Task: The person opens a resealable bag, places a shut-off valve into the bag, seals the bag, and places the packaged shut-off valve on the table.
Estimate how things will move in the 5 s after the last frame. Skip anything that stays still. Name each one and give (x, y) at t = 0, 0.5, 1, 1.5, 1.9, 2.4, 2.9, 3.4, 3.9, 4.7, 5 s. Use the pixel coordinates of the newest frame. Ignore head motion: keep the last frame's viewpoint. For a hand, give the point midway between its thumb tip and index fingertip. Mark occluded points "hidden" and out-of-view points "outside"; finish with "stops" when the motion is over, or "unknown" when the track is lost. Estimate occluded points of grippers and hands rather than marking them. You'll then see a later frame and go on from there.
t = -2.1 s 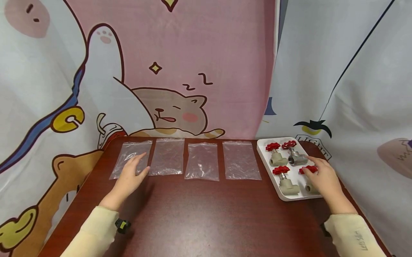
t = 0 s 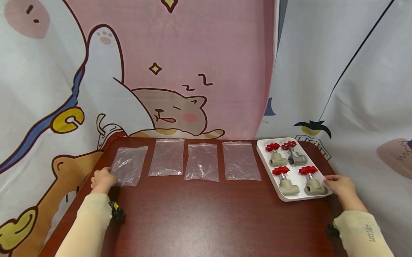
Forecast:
clear resealable plastic bag: (126, 166) (126, 170) (128, 169) (130, 165) (131, 159) (136, 156) (147, 156) (163, 160) (178, 163) (191, 168) (191, 169)
left hand: (115, 174) (115, 176) (114, 171) (116, 162) (118, 154) (127, 149) (138, 147) (155, 150) (172, 156) (189, 161) (189, 159)
right hand: (333, 181) (333, 180) (333, 180) (332, 180) (333, 180) (332, 180) (330, 170) (286, 154) (249, 155) (220, 159) (220, 164)

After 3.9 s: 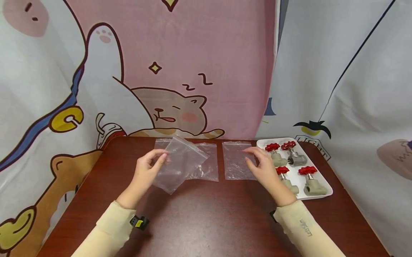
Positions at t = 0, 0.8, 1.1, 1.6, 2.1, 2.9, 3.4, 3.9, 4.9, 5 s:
clear resealable plastic bag: (178, 163) (190, 168) (190, 169) (191, 170) (193, 173) (196, 178) (196, 180) (197, 182) (195, 185) (196, 185)
left hand: (172, 156) (188, 161) (189, 159) (194, 165) (201, 167) (205, 171) (205, 173) (201, 181) (197, 161) (197, 163)
right hand: (249, 155) (219, 159) (220, 164) (218, 169) (214, 176) (209, 174) (209, 174) (213, 173) stops

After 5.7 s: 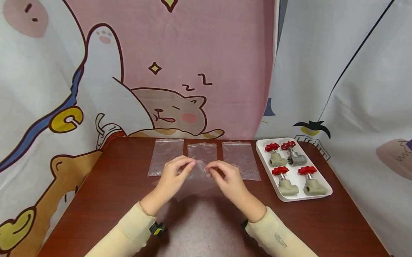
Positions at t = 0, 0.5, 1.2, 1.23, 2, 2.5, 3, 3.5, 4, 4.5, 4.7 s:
beige shut-off valve with red handwheel: (284, 182) (284, 182) (284, 182) (284, 182) (284, 182) (284, 182) (284, 182) (284, 182) (283, 179) (288, 172) (288, 171)
right hand: (213, 170) (207, 178) (209, 181) (210, 180) (276, 162) (297, 167) (294, 173) (288, 181) (287, 180) (292, 169) (295, 168)

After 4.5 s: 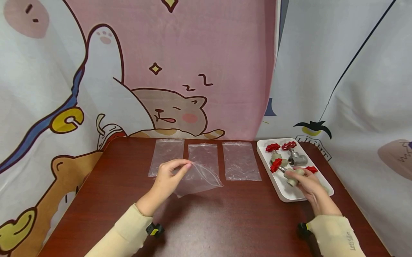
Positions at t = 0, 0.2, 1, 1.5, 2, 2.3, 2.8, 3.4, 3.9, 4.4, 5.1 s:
clear resealable plastic bag: (194, 179) (194, 179) (194, 177) (193, 177) (192, 178) (193, 178) (192, 180) (188, 180) (185, 179) (183, 178) (187, 182)
beige shut-off valve with red handwheel: (289, 173) (289, 172) (255, 167) (233, 164) (222, 164) (221, 166) (218, 172) (215, 179) (208, 177) (202, 181) (198, 185)
left hand: (196, 166) (196, 166) (198, 163) (201, 161) (201, 159) (200, 159) (200, 160) (208, 168) (208, 164) (208, 164) (199, 162)
right hand: (293, 170) (296, 169) (261, 165) (240, 165) (229, 167) (227, 168) (223, 173) (220, 176) (213, 176) (207, 180) (207, 180)

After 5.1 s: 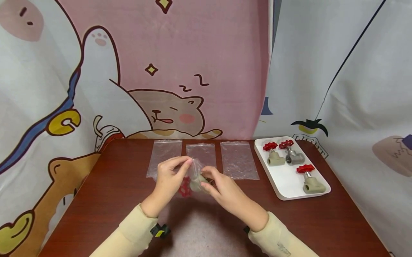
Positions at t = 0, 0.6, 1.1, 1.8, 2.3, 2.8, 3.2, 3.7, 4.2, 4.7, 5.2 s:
clear resealable plastic bag: (184, 181) (186, 182) (192, 184) (193, 185) (193, 185) stops
left hand: (196, 161) (193, 161) (192, 161) (192, 166) (196, 168) (197, 168) (200, 169) stops
right hand: (204, 179) (212, 187) (219, 184) (218, 185) (220, 184) (221, 183) (216, 175) (207, 173) (207, 173) (214, 176) (215, 177)

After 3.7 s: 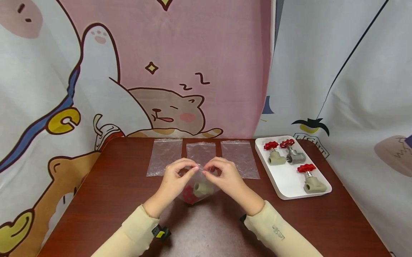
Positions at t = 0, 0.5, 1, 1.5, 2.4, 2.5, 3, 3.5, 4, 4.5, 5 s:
left hand: (203, 169) (203, 169) (201, 168) (202, 169) (199, 168) (199, 168) (199, 167) (199, 167) (201, 167) (200, 167) (193, 163)
right hand: (207, 172) (208, 172) (215, 175) (215, 176) (223, 180) (224, 181) (230, 182) (230, 182) (259, 171) (324, 171) (334, 182)

